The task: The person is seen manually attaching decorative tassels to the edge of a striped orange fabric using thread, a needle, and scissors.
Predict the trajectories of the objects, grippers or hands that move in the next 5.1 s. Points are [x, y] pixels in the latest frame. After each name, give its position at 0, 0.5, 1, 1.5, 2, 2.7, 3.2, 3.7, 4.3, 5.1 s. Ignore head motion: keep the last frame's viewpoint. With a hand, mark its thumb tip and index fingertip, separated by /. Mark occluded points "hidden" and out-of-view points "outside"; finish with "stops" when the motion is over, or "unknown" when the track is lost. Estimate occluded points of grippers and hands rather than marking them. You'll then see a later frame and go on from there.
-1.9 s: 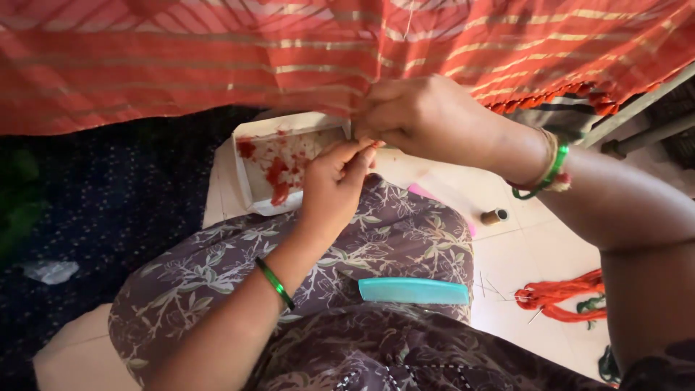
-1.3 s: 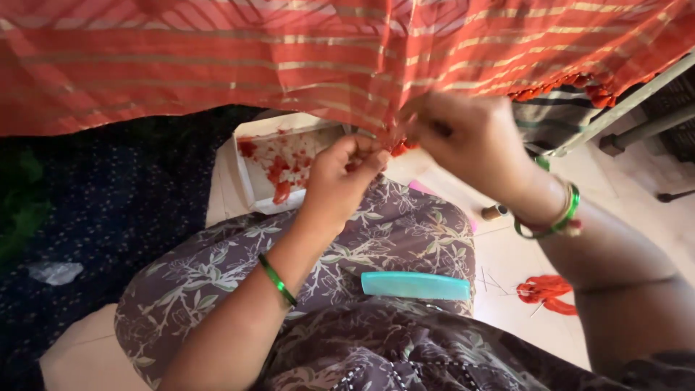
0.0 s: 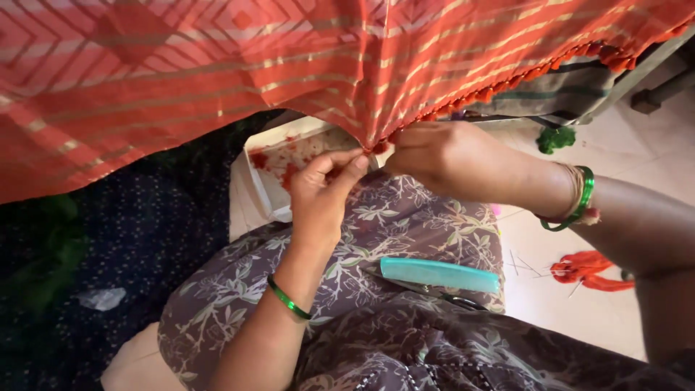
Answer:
striped orange fabric: [320, 63] [328, 61] [325, 68] [324, 77] [322, 77] [318, 87] [329, 87] stops
small orange-red tassel: [365, 155] [357, 166] [380, 164] [382, 172] [379, 175] [381, 171] [382, 168] [384, 165] [381, 163] [381, 171]
left hand: [361, 161]/[361, 152] [376, 155]/[374, 152] [387, 166]/[373, 163] [378, 167]/[371, 165] [375, 161]/[372, 155] [383, 160]/[377, 159] [379, 166]/[377, 162] [378, 165]/[377, 165] [382, 174]/[377, 173] [376, 181]/[373, 179]
right hand: [407, 164]/[391, 159] [386, 139]/[376, 131] [392, 150]/[389, 152] [392, 155]/[391, 158] [390, 155]/[391, 157] [388, 146]/[393, 140] [400, 157]/[393, 135] [399, 158]/[392, 147] [416, 142]/[411, 136] [411, 172]/[405, 161]

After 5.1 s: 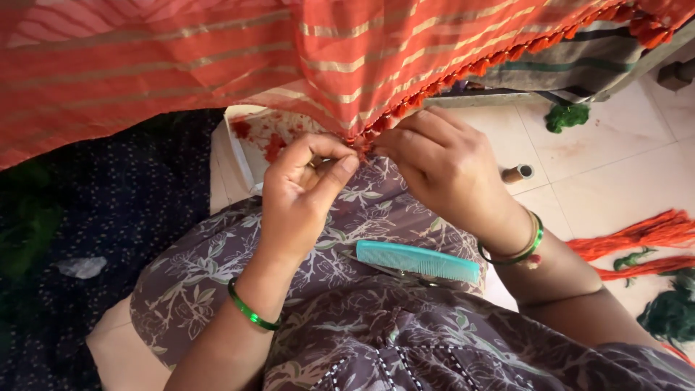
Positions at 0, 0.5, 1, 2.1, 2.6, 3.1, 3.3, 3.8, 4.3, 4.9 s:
small orange-red tassel: [357, 150] [362, 145] [351, 135] [359, 154] [365, 151] [367, 149] [365, 158] [357, 165] [348, 163] hidden
thin gold thread: hidden hidden [361, 136] [402, 138] hidden hidden hidden [356, 151] [353, 142] hidden
left hand: [351, 161]/[348, 158] [354, 155]/[352, 148] [349, 149]/[347, 142] [354, 154]/[353, 155] [369, 169]/[367, 164] [376, 158]/[363, 149] [347, 141]/[366, 107] [337, 163]/[342, 144] [339, 145]/[329, 144] [361, 148]/[359, 146]
right hand: [389, 152]/[380, 140] [397, 126]/[396, 120] [380, 148]/[387, 105] [379, 146]/[372, 133] [384, 115]/[385, 111] [385, 150]/[382, 146] [387, 143]/[385, 137] [381, 146]/[382, 138] [384, 144]/[376, 136] [388, 157]/[384, 145]

